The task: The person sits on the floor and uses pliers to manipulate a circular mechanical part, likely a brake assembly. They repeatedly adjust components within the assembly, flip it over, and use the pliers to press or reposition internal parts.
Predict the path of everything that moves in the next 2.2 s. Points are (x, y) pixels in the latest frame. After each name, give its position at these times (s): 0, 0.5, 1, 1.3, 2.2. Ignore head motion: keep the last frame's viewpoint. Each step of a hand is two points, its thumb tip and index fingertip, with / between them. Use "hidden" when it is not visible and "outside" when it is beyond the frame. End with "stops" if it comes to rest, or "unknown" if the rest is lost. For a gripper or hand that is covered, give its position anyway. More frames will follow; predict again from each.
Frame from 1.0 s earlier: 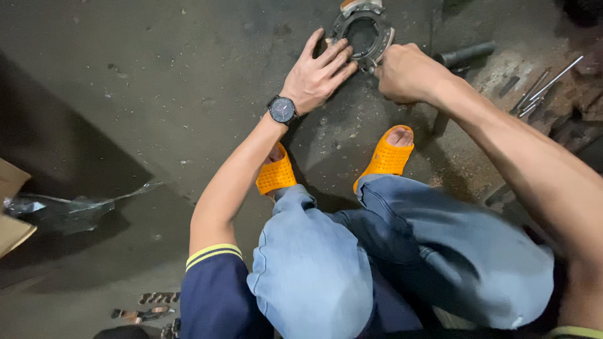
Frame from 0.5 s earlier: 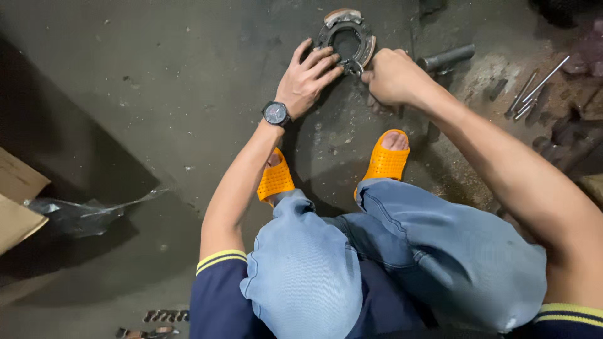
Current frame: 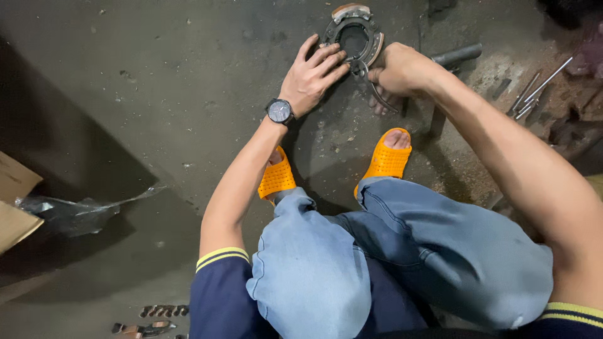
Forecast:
metal pliers: (374, 87) (372, 83) (373, 82) (368, 76) (364, 72)
left hand: (334, 71)/(347, 65) (334, 71)/(347, 64) (337, 69)/(346, 63) (337, 69)/(346, 63) (341, 77)/(333, 20)
right hand: (368, 76)/(372, 93) (369, 73)/(370, 95) (371, 70)/(381, 73) (374, 75)/(377, 81) (364, 85)/(371, 88)

